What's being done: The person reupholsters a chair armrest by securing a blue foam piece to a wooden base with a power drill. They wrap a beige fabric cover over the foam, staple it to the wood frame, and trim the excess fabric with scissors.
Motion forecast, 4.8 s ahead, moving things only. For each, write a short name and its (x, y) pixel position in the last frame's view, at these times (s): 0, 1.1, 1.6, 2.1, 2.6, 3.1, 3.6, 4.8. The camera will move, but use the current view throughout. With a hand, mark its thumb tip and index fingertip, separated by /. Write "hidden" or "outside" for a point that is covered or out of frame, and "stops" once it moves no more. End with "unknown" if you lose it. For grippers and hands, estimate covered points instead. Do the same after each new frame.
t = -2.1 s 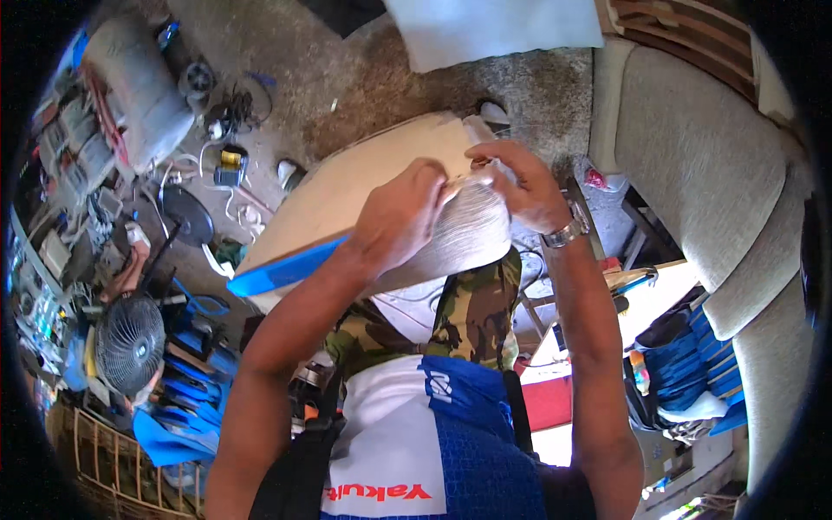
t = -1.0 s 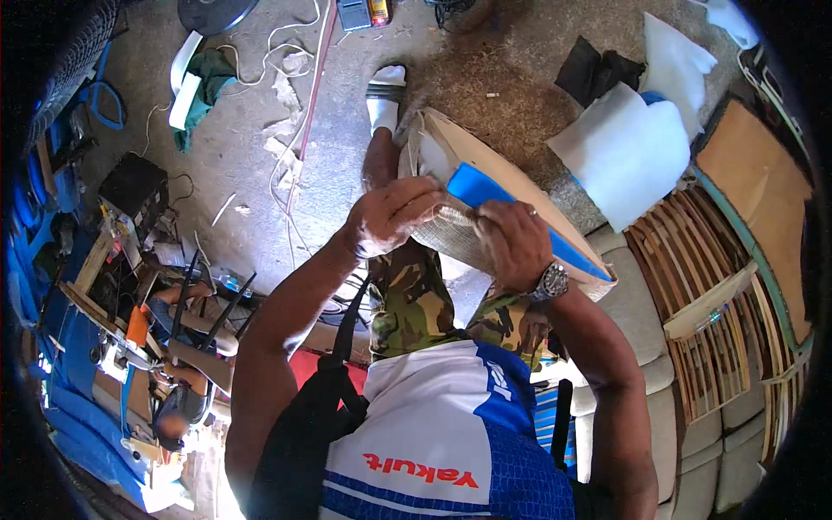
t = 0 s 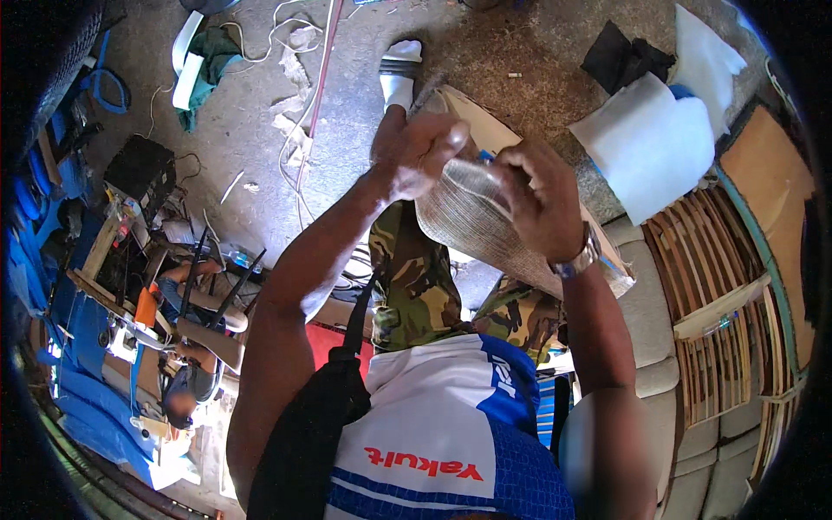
beige upholstered chair seat with backrest: (501, 208) (518, 209) (534, 234) (489, 207) (497, 245) (497, 323) (497, 323) (491, 202)
yellow cordless drill: hidden hidden (557, 389) (526, 365) (450, 390) (409, 366) (415, 373) (415, 373)
blue-handled hammer: hidden hidden (542, 349) (542, 349) (542, 349) (552, 343) (527, 361) hidden
left hand: (464, 130)/(456, 153) (516, 187)/(494, 175) (533, 223)/(534, 173) (480, 173)/(494, 130) (531, 234)/(561, 207) (539, 320)/(559, 322) (509, 345)/(521, 349) (603, 197)/(602, 153)
right hand: (494, 178)/(500, 167) (525, 229)/(539, 214) (516, 182)/(530, 169) (506, 344)/(501, 359) (421, 369)/(436, 376) (392, 357)/(398, 366) (445, 349)/(458, 354) (399, 280)/(392, 270)

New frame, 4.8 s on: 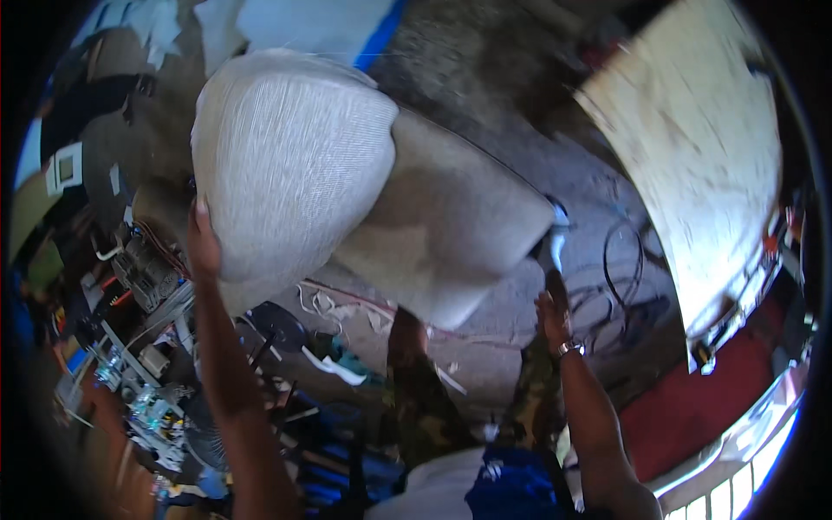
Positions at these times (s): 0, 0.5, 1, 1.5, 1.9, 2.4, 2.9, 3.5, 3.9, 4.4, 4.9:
beige upholstered chair seat with backrest: (364, 201) (356, 196) (331, 256) (624, 401) (641, 350) (647, 325) (738, 310) hidden hidden hidden hidden
left hand: (199, 204)/(207, 195) (171, 164)/(180, 160) (142, 276)/(152, 261) (134, 310)/(177, 262) unknown
right hand: (541, 298)/(540, 296) (521, 272)/(504, 265) (586, 285)/(565, 269) unknown

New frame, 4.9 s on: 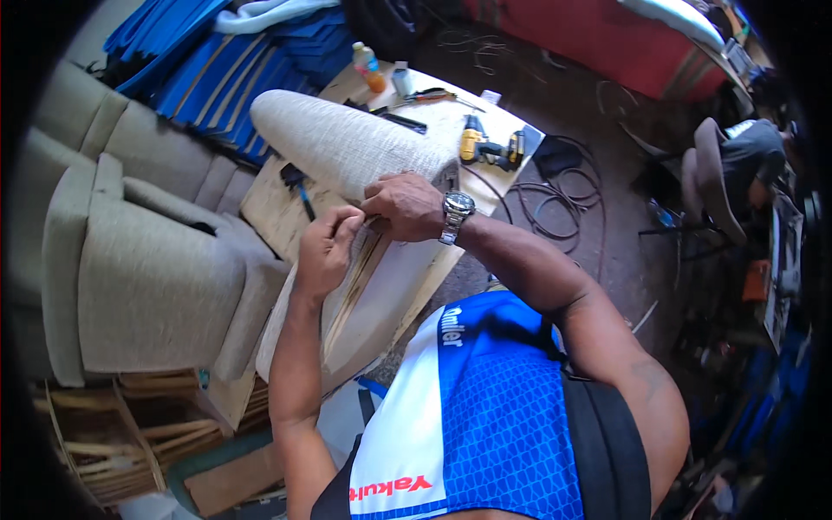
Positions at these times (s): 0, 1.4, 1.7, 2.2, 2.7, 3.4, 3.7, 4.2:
beige upholstered chair seat with backrest: (370, 214) (345, 208) (340, 208) (361, 218) (368, 225) (367, 220) (375, 230) (367, 231)
yellow cordless drill: (480, 143) (459, 137) (435, 130) stops
metal scissors: hidden (487, 143) (486, 147) (512, 164) (533, 176) (488, 201) (482, 242) (437, 234)
left hand: (363, 225)/(358, 216) (374, 296)/(352, 297) (376, 303)/(351, 300) (360, 282)/(350, 268) (375, 233)/(368, 226) (367, 237)/(365, 227) (374, 265)/(377, 246) (361, 253)/(356, 237)
right hand: (377, 226)/(370, 216) (476, 167)/(483, 162) (487, 157)/(488, 155) (507, 186)/(514, 188) (560, 206)/(555, 212) (550, 204)/(543, 192) (536, 231)/(537, 257) (479, 216)/(498, 240)

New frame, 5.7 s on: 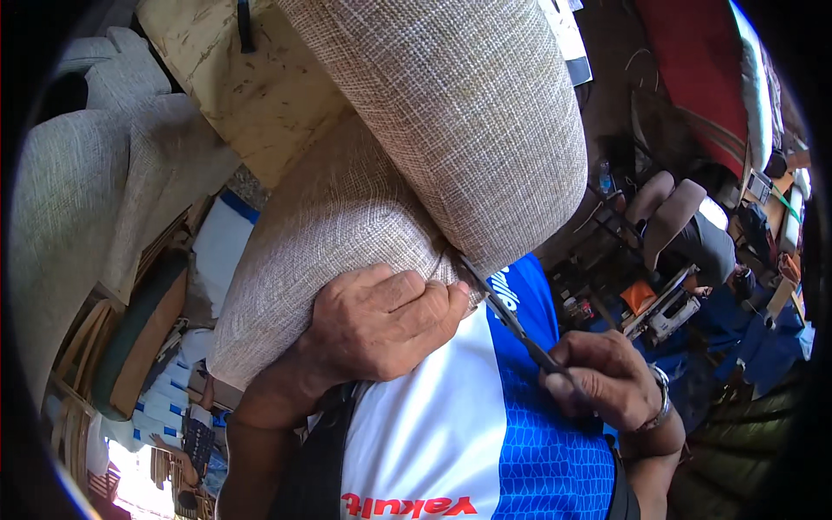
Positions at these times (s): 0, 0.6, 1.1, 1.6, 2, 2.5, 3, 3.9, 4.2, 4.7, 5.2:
beige upholstered chair seat with backrest: (403, 182) (403, 164) (402, 175) (405, 177) (405, 177) (405, 177) (390, 173) (411, 134) (391, 135) (405, 137) (439, 161)
metal scissors: (520, 331) (527, 359) (532, 366) (618, 249) (514, 120) hidden hidden hidden hidden hidden hidden
dark red air hose: (553, 119) (553, 119) (553, 119) (553, 119) (553, 119) hidden hidden hidden hidden hidden (517, 110)
left hand: (447, 310)/(459, 293) (448, 297)/(452, 289) (445, 318)/(448, 307) (298, 380)/(360, 244) (485, 287)/(416, 220) (455, 354)/(448, 335) (437, 316)/(429, 322) (448, 268)/(398, 257) (329, 313)/(322, 314) (144, 335)/(120, 296) (447, 323)/(458, 278)
right hand: (554, 374)/(553, 389) (534, 380)/(536, 383) (534, 382)/(540, 388) (613, 283)/(604, 286) (508, 147)/(512, 147) (484, 57)/(483, 45) (442, 247)/(443, 211) (510, 228)/(521, 215) (501, 229)/(516, 216) (496, 196)/(514, 195) (573, 192)/(571, 181)

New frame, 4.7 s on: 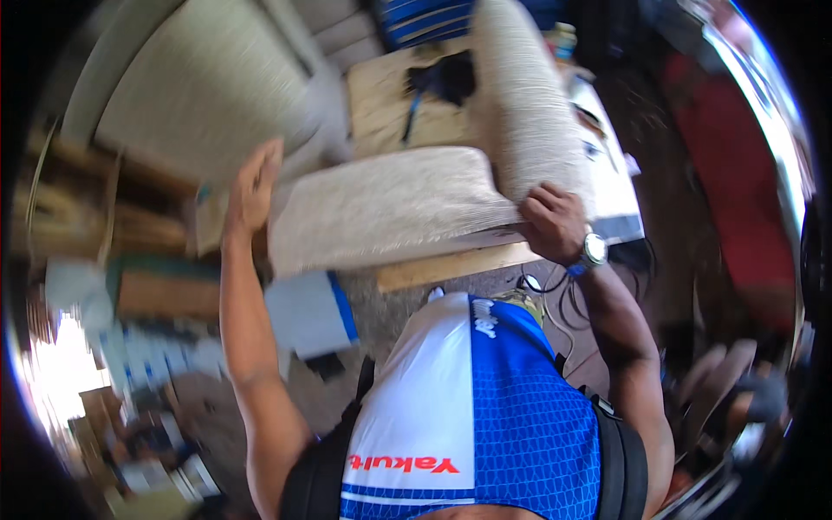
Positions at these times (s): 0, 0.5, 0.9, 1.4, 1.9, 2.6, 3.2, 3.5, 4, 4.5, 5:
beige upholstered chair seat with backrest: (474, 188) (479, 174) (455, 163) (456, 206) (446, 173) (492, 213) (486, 199) (492, 192) (496, 173) (502, 172) (502, 172)
black fabric piece: (445, 78) (445, 78) (445, 78) (445, 78) (445, 78) (445, 78) (445, 78) (445, 78) (416, 44) (440, 40) (415, 97)
dark red air hose: hidden (587, 271) (566, 267) (583, 288) stops
left hand: (284, 164)/(284, 152) (457, 285)/(472, 211) (421, 152)/(420, 134) (232, 245)/(256, 240) (315, 212)/(341, 205) (385, 290)/(400, 287) (354, 245)/(357, 234) (395, 139)/(394, 133) (425, 100)/(421, 106) (430, 116)/(429, 120) (424, 99)/(419, 98)
right hand: (519, 225)/(528, 216) (589, 259)/(588, 253) (597, 239)/(594, 239) (617, 165)/(604, 159) (518, 187)/(526, 151) (568, 176)/(581, 154) (564, 181)/(582, 168) (576, 183)/(589, 184) (585, 205)/(621, 200) (586, 206)/(625, 208) (576, 199)/(621, 199)

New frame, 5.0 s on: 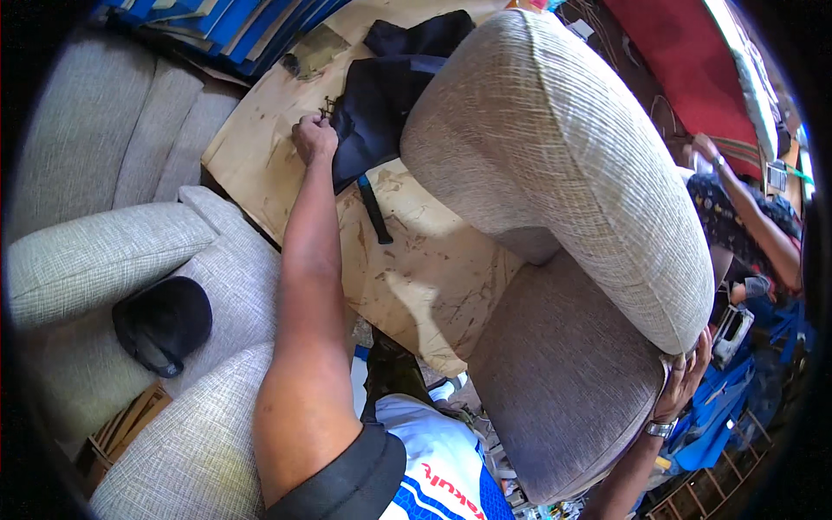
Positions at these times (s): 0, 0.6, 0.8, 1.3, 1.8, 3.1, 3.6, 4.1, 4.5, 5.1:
beige upholstered chair seat with backrest: (566, 260) (581, 290) (603, 316) (572, 339) (572, 339) (572, 341) (605, 420) (576, 396) (593, 337) (590, 347)
blue-handled hammer: (370, 204) (370, 204) (370, 204) (370, 204) (370, 204) (370, 204) (370, 204) (370, 204) (368, 195) (431, 304)
bunch of small dark nails: (326, 109) (304, 155) (316, 207) (414, 461) (576, 453) (567, 500) (474, 517) hidden hidden hidden
left hand: (324, 119)/(314, 120) (300, 134)/(300, 131) (345, 194)/(354, 198) (386, 464)/(406, 465) (579, 452)/(586, 437) (561, 487)/(551, 486) (453, 509)/(442, 508) (400, 306)/(398, 297) (390, 197)/(359, 209) (438, 323)/(440, 327)
right hand: (684, 355)/(706, 330) (675, 348)/(699, 327) (669, 335)/(696, 314) (576, 388)/(573, 382) (568, 391)/(568, 383) (654, 311)/(667, 279) (636, 434)/(646, 442) (632, 409)/(631, 394) (624, 410)/(625, 394) (623, 403)/(622, 391)

